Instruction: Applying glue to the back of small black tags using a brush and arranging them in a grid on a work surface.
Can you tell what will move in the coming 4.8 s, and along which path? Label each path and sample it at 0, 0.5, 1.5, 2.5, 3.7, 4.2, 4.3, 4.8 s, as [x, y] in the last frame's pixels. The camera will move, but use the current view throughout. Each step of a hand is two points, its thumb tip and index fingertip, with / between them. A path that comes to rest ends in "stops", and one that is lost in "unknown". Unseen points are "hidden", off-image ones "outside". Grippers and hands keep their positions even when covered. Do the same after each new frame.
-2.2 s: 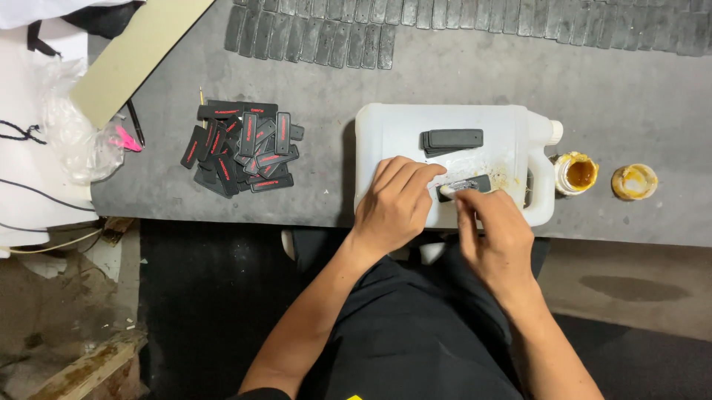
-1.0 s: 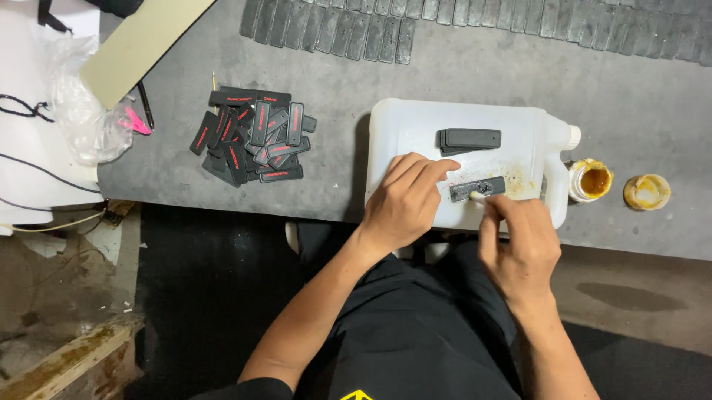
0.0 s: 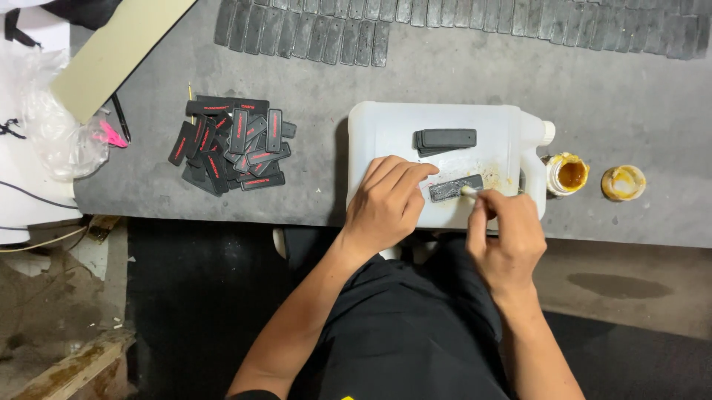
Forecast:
white glue brush: [472, 192] [464, 190] [486, 199] [456, 194] [532, 48] [440, 17] [433, 13] [415, 6]
small black tag: [456, 188] [443, 193] [445, 191] [445, 191] [409, 56] [408, 45] [407, 44] [397, 47]
left hand: [410, 181]/[435, 170] [429, 200]/[440, 179] [429, 205]/[438, 182] [427, 208]/[438, 180] [412, 70]/[412, 49] [393, 72]/[389, 56] [389, 72]/[388, 66] [385, 76]/[387, 81]
right hand: [484, 197]/[480, 196] [480, 189]/[474, 186] [493, 196]/[491, 194] [468, 201]/[461, 195] [553, 54]/[547, 46] [455, 10]/[450, 12] [448, 6]/[441, 9] outside/[425, 2]

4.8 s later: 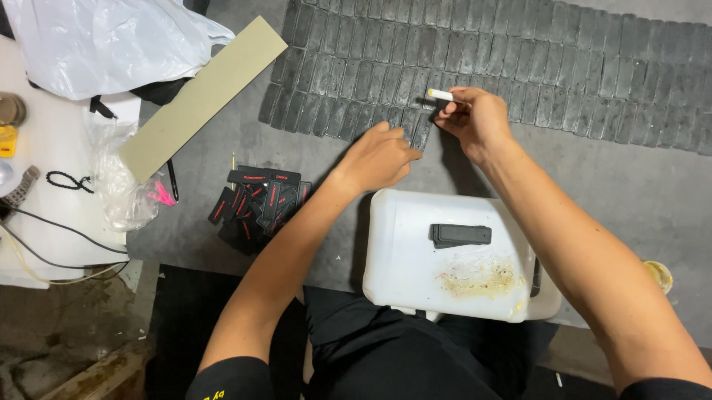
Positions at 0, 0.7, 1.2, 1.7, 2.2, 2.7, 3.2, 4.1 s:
white glue brush: [442, 94] [451, 106] [575, 227] [631, 300] [612, 277] [661, 306] [689, 300] [489, 294]
small black tag: [464, 233] [464, 233] [463, 234] [479, 283] [478, 284] [479, 286] stops
left hand: [408, 159]/[410, 162] [410, 157]/[407, 161] [453, 246]/[454, 231] [476, 300]/[475, 273] [464, 295]/[466, 284] [467, 301]/[466, 285] [466, 300]/[465, 283] [451, 292]/[457, 285]
right hand: [456, 91]/[451, 91] [465, 103]/[460, 102] [594, 231]/[595, 226] [641, 307]/[646, 298] [630, 274]/[625, 281] [679, 297]/[673, 321] outside [492, 299]/[490, 291]

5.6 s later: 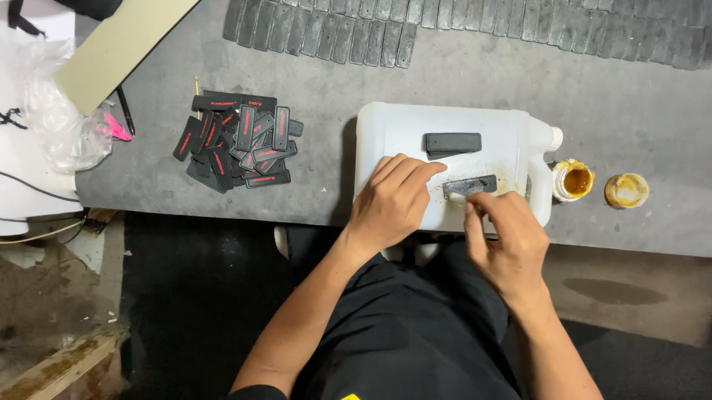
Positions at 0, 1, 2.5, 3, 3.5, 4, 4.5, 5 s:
white glue brush: [463, 200] [488, 185] [493, 194] [488, 212] [564, 188] [581, 134] [465, 39] [444, 23]
small black tag: [469, 187] [470, 186] [470, 186] [472, 186] [473, 187] [479, 115] [436, 60] [422, 59]
left hand: [418, 176]/[442, 167] [448, 195]/[445, 183] [446, 194]/[440, 185] [449, 197]/[446, 181] [448, 195]/[447, 185] [454, 130]/[447, 118] [427, 86]/[408, 65] [416, 86]/[401, 65]
right hand: [471, 201]/[468, 200] [500, 188]/[495, 184] [504, 198]/[498, 197] [504, 213]/[498, 213] [589, 194]/[586, 190] [606, 136]/[602, 133] [482, 33]/[473, 37] [462, 15]/[453, 21]

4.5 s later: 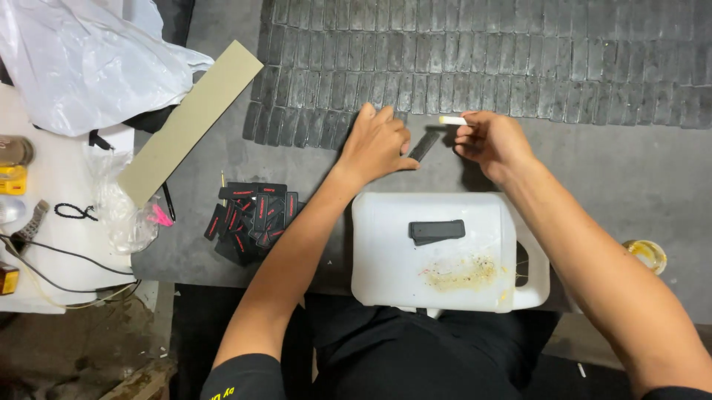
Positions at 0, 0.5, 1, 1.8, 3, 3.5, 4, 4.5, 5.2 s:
white glue brush: [454, 120] [433, 107] [428, 102] [424, 110] [420, 121] [430, 123] [425, 121] [480, 138] [592, 264]
small black tag: [425, 144] [412, 144] [410, 140] [413, 138] [408, 139] [413, 139] stops
small black tag: [437, 229] [437, 229] [437, 229] [437, 229] [437, 229] [437, 229] [437, 229] [436, 229] [457, 269]
left hand: [418, 167]/[399, 151] [409, 166]/[392, 152] [409, 159]/[389, 151] [410, 150]/[393, 147] [413, 149]/[397, 147] [413, 150]/[395, 146] [415, 151]/[397, 147] [423, 233]/[418, 215] [452, 289]/[447, 270]
right hand: [468, 116]/[461, 117] [448, 101]/[442, 104] [442, 97]/[436, 99] [439, 105]/[433, 106] [433, 114]/[428, 116] [445, 119]/[437, 120] [438, 114]/[431, 116] [504, 136]/[496, 125] [599, 267]/[599, 263]

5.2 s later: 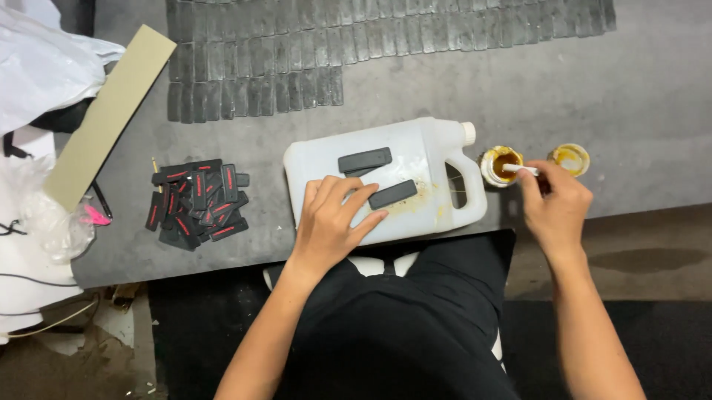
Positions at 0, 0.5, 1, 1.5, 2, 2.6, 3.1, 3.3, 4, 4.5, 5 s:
white glue brush: [521, 169] [527, 167] [543, 183] [417, 195] [395, 200] [384, 200] [393, 203] [377, 213] [404, 192] [417, 189] [407, 200]
left hand: [386, 209]/[376, 189] [378, 209]/[373, 194] [379, 210]/[371, 192] [371, 206]/[368, 193] [347, 196]/[357, 185] [340, 194]/[353, 183] [339, 193]/[351, 182] [339, 193]/[353, 182] [341, 194]/[355, 183] [346, 196]/[356, 185] [353, 198]/[357, 185]
right hand: [527, 170]/[526, 166] [547, 157]/[541, 180] [559, 182]/[553, 178] [426, 195]/[426, 192] [400, 201]/[400, 199] [389, 195]/[386, 194] [401, 203]/[397, 203] [389, 215]/[385, 216] [415, 193]/[412, 192] [426, 189]/[423, 190] [416, 201]/[411, 203]

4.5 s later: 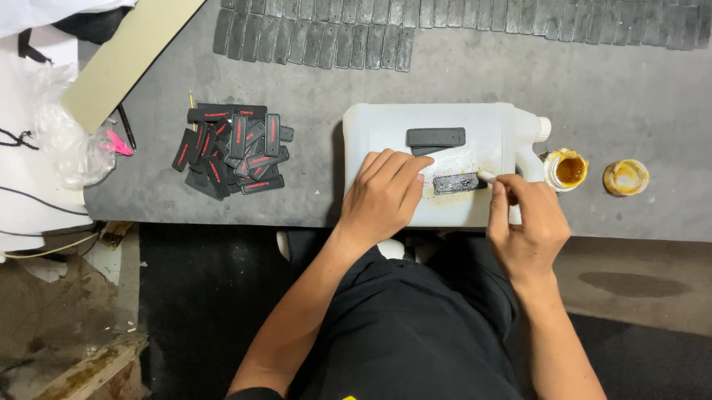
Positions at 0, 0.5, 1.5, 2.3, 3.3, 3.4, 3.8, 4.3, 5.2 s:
white glue brush: [491, 178] [479, 188] [454, 189] [453, 183] [483, 180] [503, 180] [536, 184] [553, 106] [436, 30]
small black tag: [461, 182] [461, 182] [461, 182] [461, 182] [458, 185] [461, 184] [462, 185] [453, 60] [418, 65]
left hand: [419, 172]/[430, 162] [423, 175]/[430, 162] [419, 172]/[431, 161] [416, 173]/[428, 163] [438, 195]/[434, 178] [439, 194]/[434, 180] [441, 194]/[439, 186] [435, 85]/[429, 61] [403, 85]/[406, 65]
right hand: [502, 180]/[498, 180] [489, 190]/[484, 192] [462, 193]/[459, 192] [458, 183]/[452, 183] [491, 178]/[488, 177] [514, 180]/[513, 179] [556, 184]/[551, 184] [581, 102]/[576, 104] [449, 22]/[444, 25]

